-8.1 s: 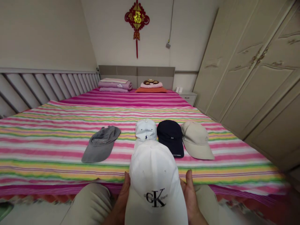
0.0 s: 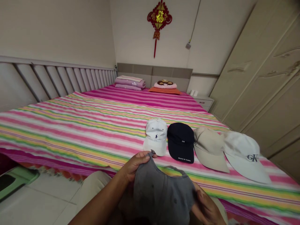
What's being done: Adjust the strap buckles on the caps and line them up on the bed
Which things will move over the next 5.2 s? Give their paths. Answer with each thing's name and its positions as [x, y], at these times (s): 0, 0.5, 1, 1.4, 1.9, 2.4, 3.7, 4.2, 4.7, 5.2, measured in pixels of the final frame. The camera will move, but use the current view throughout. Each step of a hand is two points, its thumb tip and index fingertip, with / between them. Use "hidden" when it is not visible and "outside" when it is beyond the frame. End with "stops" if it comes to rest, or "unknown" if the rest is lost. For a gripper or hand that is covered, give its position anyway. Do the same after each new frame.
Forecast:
gray 'Always' baseball cap: [164, 195] [162, 199] [161, 205] [160, 206] [159, 207] [159, 206] [158, 208] [158, 210] [161, 211] [162, 211]
left hand: [150, 158]/[155, 155] [154, 161]/[155, 161] [159, 167]/[160, 167] [159, 169]/[161, 169] [160, 169]/[160, 171] [159, 170]/[160, 169] [156, 174]/[160, 172] [159, 174]/[162, 175] [162, 180]/[165, 182] [163, 181]/[164, 179]
right hand: [197, 189]/[180, 179] [193, 177]/[187, 183] [179, 168]/[175, 171] [166, 169]/[164, 175] [167, 168]/[167, 174] [164, 171]/[165, 176] [163, 174]/[166, 175] [162, 173]/[160, 166] [165, 167]/[166, 172] [169, 167]/[167, 176]

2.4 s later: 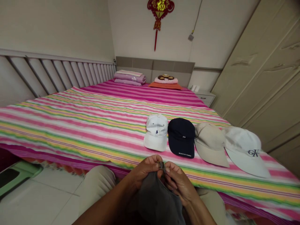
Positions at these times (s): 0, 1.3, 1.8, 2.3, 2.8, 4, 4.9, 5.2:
gray 'Always' baseball cap: [159, 200] [158, 202] [158, 203] [162, 205] [163, 205] [164, 207] [164, 206] [161, 202]
left hand: [160, 165]/[161, 164] [157, 169]/[161, 167] [160, 169]/[163, 170] [163, 175]/[166, 177] [164, 176]/[165, 174] [164, 178]/[167, 179] [165, 176]/[167, 180] [162, 172]/[164, 172]
right hand: [165, 166]/[166, 171] [164, 169]/[167, 170] [163, 168]/[161, 162] [166, 163]/[167, 167] [170, 163]/[168, 171] [167, 172]/[169, 167] [166, 172]/[169, 175] [166, 174]/[166, 163]

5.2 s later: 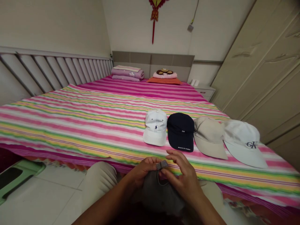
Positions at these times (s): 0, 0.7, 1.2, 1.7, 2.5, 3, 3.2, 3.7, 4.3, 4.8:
gray 'Always' baseball cap: [160, 194] [158, 193] [164, 190] [165, 192] [165, 194] [160, 192] [160, 187] [153, 177] [135, 155] [129, 133]
left hand: [161, 165]/[163, 166] [164, 162]/[164, 162] [162, 163]/[164, 164] [159, 161]/[162, 163] [159, 167]/[162, 164] [150, 160]/[157, 157] [147, 164]/[154, 158] [134, 163]/[146, 151] [120, 135]/[125, 126] [118, 110]/[121, 107]
right hand: [165, 168]/[165, 157] [159, 170]/[152, 171] [171, 162]/[167, 153] [171, 161]/[174, 169] [168, 167]/[172, 172] [174, 165]/[171, 167] [172, 157]/[171, 159] [168, 147]/[167, 146] [149, 136]/[148, 132] [136, 109]/[135, 109]

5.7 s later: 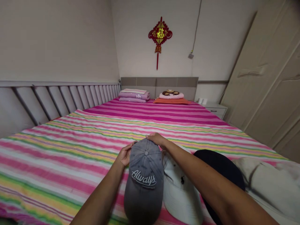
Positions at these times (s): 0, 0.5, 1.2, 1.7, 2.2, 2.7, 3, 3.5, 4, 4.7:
left hand: [135, 146]/[137, 142] [135, 150]/[136, 148] [128, 189]/[123, 181] [136, 209]/[134, 208] [141, 207]/[140, 205] [140, 208]/[140, 206] [141, 208]/[140, 206] [140, 208]/[140, 208] [143, 211]/[141, 207] [144, 211]/[141, 214]
right hand: [145, 135]/[147, 141] [149, 139]/[151, 139] [213, 217]/outside [239, 223]/outside [244, 224]/outside outside outside outside outside outside

